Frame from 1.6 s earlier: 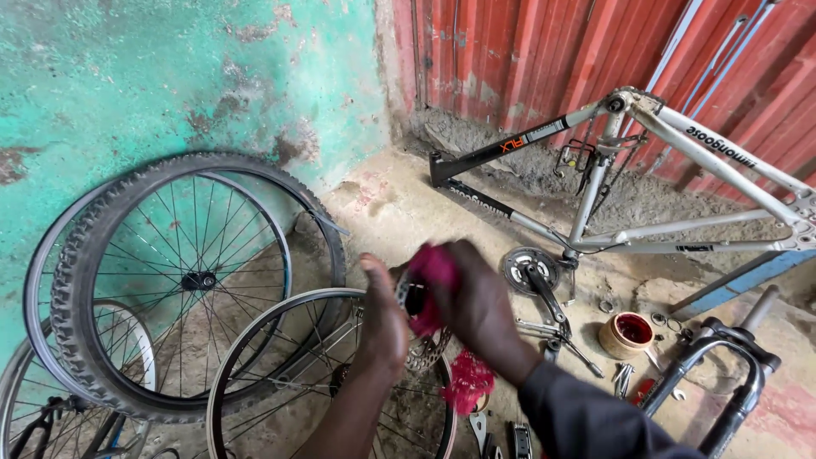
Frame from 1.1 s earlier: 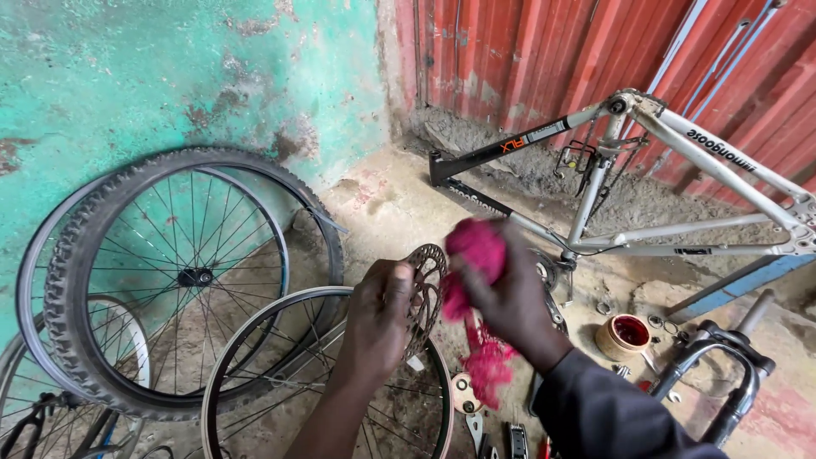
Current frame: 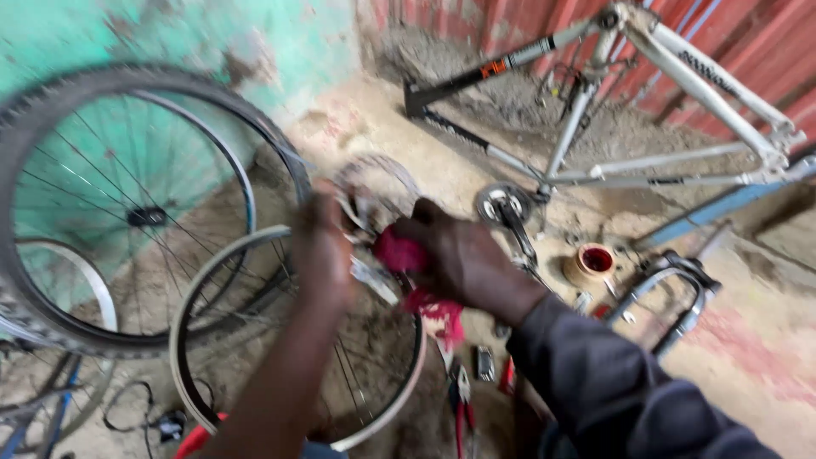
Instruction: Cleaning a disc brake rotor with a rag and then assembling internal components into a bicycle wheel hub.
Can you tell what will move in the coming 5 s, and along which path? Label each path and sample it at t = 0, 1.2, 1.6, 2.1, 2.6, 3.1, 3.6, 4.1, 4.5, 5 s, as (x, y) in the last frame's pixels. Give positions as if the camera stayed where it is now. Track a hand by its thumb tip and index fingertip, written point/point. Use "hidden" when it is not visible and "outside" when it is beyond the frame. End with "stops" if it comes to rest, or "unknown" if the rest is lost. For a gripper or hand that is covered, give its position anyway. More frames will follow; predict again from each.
metal disc brake rotor: (377, 199) (543, 303) (534, 316) (541, 305) stops
pink rag: (414, 278) (540, 370) (532, 371) (538, 324) stops
left hand: (319, 190)/(342, 198) (397, 231)/(386, 233) (400, 232)/(385, 234) (290, 194)/(294, 191) (309, 205)/(312, 202) (391, 232)/(377, 231) (403, 249)/(384, 244) (414, 272)/(394, 260) (422, 277)/(403, 268) (424, 282)/(407, 276)
right hand: (409, 276)/(400, 234) (533, 314)/(537, 311) (534, 336)/(538, 331) (507, 334)/(514, 336) (371, 400)/(369, 395) (487, 327)/(486, 326) (474, 321)/(472, 317) (439, 321)/(440, 318) (428, 327)/(436, 322) (428, 315)/(433, 309)

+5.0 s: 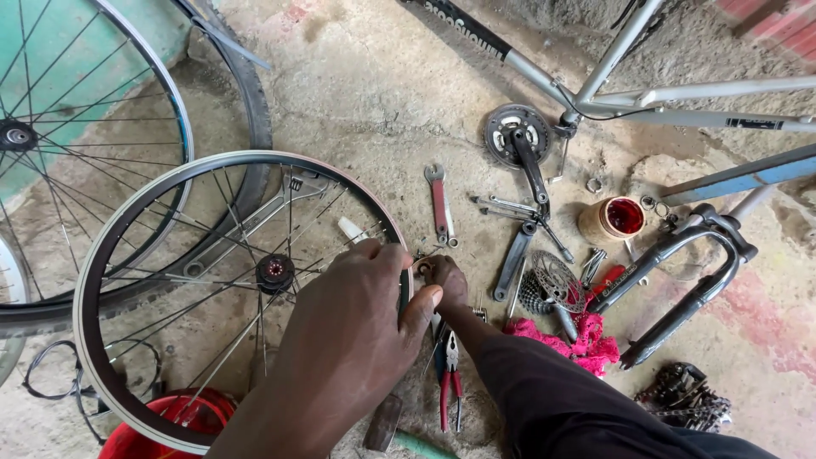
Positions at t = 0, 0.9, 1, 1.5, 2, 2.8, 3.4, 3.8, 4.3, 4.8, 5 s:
bunch of small axle nuts and spacers: (425, 269) (432, 284) (435, 282) (436, 282) (452, 273) (464, 272) (447, 273) (459, 266) (443, 271) (463, 231) (500, 169)
left hand: (426, 291)/(400, 275) (401, 273)/(369, 256) (403, 274)/(368, 258) (408, 277)/(373, 265) (409, 278)/(373, 268) (407, 283)/(373, 281) (407, 288)/(374, 276) (408, 289)/(375, 280) (411, 293)/(379, 279) (406, 295)/(374, 283) (402, 300)/(375, 290)
right hand: (423, 273)/(430, 265) (441, 284)/(440, 280) (439, 286)/(442, 282) (432, 290)/(448, 288) (448, 274)/(458, 267) (467, 267)/(459, 264) (444, 277)/(447, 277) (454, 256)/(454, 261) (435, 270)/(440, 266) (469, 211)/(454, 214) (491, 155)/(476, 171)

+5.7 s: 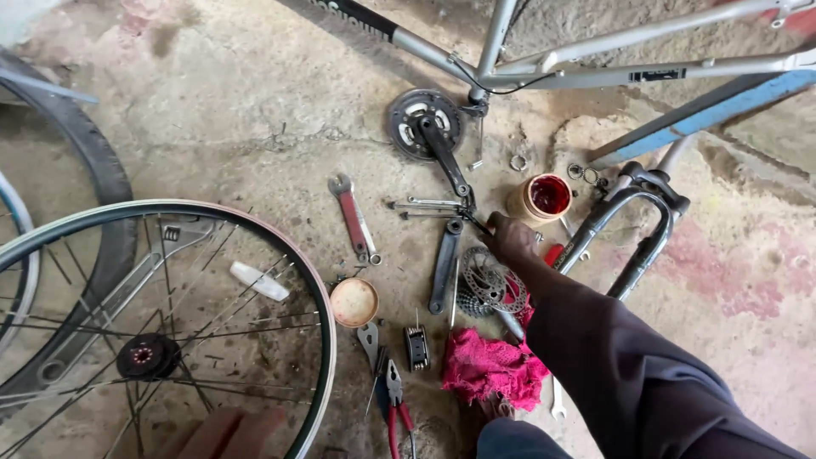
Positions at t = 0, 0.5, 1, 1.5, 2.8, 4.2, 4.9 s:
tireless wheel with black hub and white reflector: (147, 357) (149, 377) (99, 339) outside hidden hidden (386, 445)
dark metal hub axle: (479, 226) (430, 247) hidden hidden hidden hidden hidden
left hand: (275, 454)/(278, 418) (167, 400)/(137, 374) (130, 378)/(70, 370) outside unknown
right hand: (475, 231)/(492, 230) (449, 239)/(460, 237) outside unknown

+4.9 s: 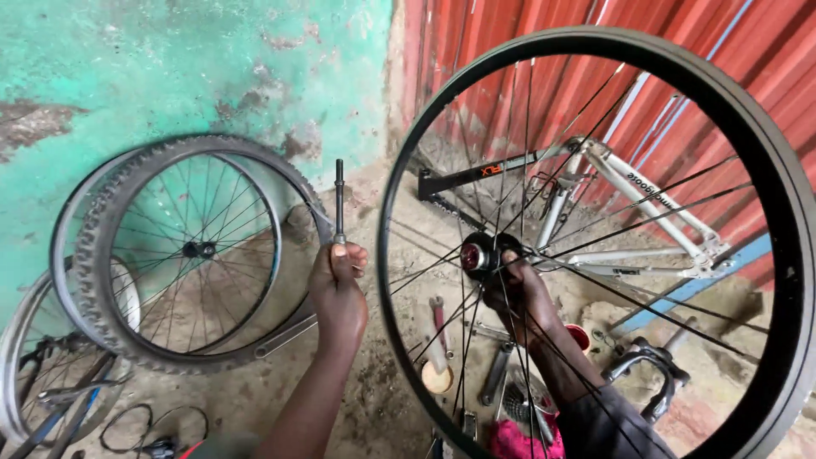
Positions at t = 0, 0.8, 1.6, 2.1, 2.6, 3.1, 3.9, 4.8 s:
tireless wheel with black hub and white reflector: (482, 256) (492, 281) (429, 400) (443, 418) (443, 418) (443, 418) (443, 418) (432, 415)
dark metal hub axle: (339, 214) outside (379, 293) (398, 291) (439, 312) (419, 294) (424, 321) (393, 416)
bunch of small axle nuts and spacers: hidden hidden hidden (466, 316) (476, 322) (481, 337) hidden hidden
silver ring dust cap: hidden hidden hidden hidden (470, 314) (450, 311) (456, 347) (444, 406)
left hand: (336, 247)/(358, 252) (15, 277)/(34, 274) (393, 329)/(407, 326) (421, 299)/(430, 294) (446, 331)/(457, 314) (439, 314)/(441, 314) (437, 341)/(441, 341) (388, 431)/(387, 396)
right hand: (507, 249)/(494, 258) (478, 308)/(507, 264) (451, 407)/(455, 363) (523, 284)/(462, 278) (515, 304)/(467, 289) (494, 314)/(462, 309) (466, 345)/(467, 356) (460, 403)/(462, 415)

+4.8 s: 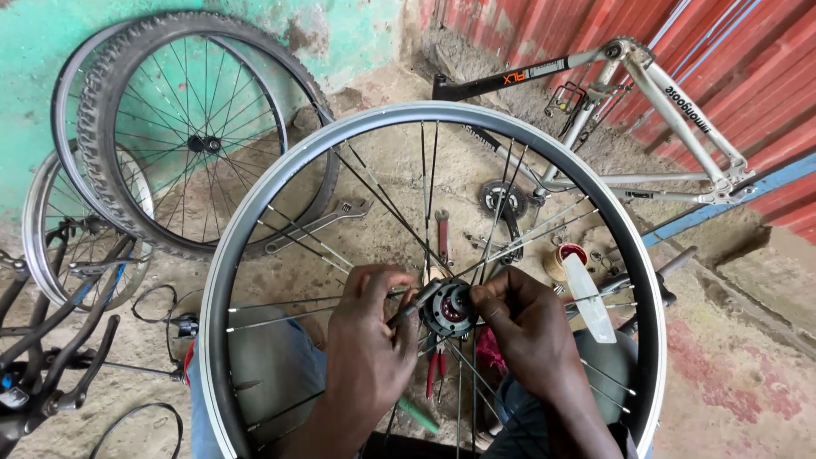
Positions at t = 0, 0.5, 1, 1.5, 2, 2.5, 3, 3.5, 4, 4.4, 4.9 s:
dark metal hub axle: (413, 305) (412, 280) (410, 280) (411, 279) (412, 281) (415, 280) (421, 281) (425, 277) (425, 286) stops
left hand: (407, 318)/(409, 285) (424, 296)/(418, 282) (425, 296)/(417, 286) (427, 299)/(417, 281) (445, 311)/(417, 285) (442, 309)/(419, 282) (445, 310)/(433, 302) (434, 303)/(435, 294) (451, 322)/(443, 302) stops
right hand: (479, 299)/(478, 310) (468, 299)/(472, 313) (466, 299)/(469, 310) (463, 301)/(469, 312) (464, 307)/(474, 322) (480, 301)/(477, 301) (471, 331)/(464, 310) (482, 327)/(478, 297) (468, 348)/(470, 330) (472, 342)/(471, 322) (475, 339)/(472, 319)

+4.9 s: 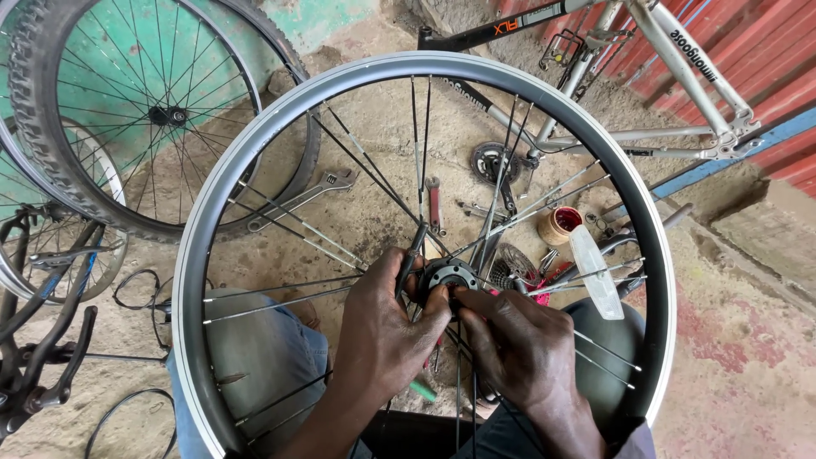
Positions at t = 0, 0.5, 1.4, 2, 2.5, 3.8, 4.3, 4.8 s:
dark metal hub axle: (411, 258) (411, 251) (412, 253) (412, 255) (409, 258) (412, 255) (414, 255) (418, 276)
left hand: (440, 296)/(425, 279) (443, 297)/(426, 282) (426, 291)/(430, 269) (432, 291)/(433, 272) (433, 288)/(431, 274) (423, 286)/(426, 268) (418, 285)/(428, 271) (440, 358)/(412, 260)
right hand: (465, 315)/(461, 295) (471, 319)/(466, 294) (474, 317)/(471, 305) (474, 325)/(474, 310) (512, 306)/(503, 298) (478, 336)/(455, 295) (472, 337)/(439, 303) (576, 329)/(549, 317)

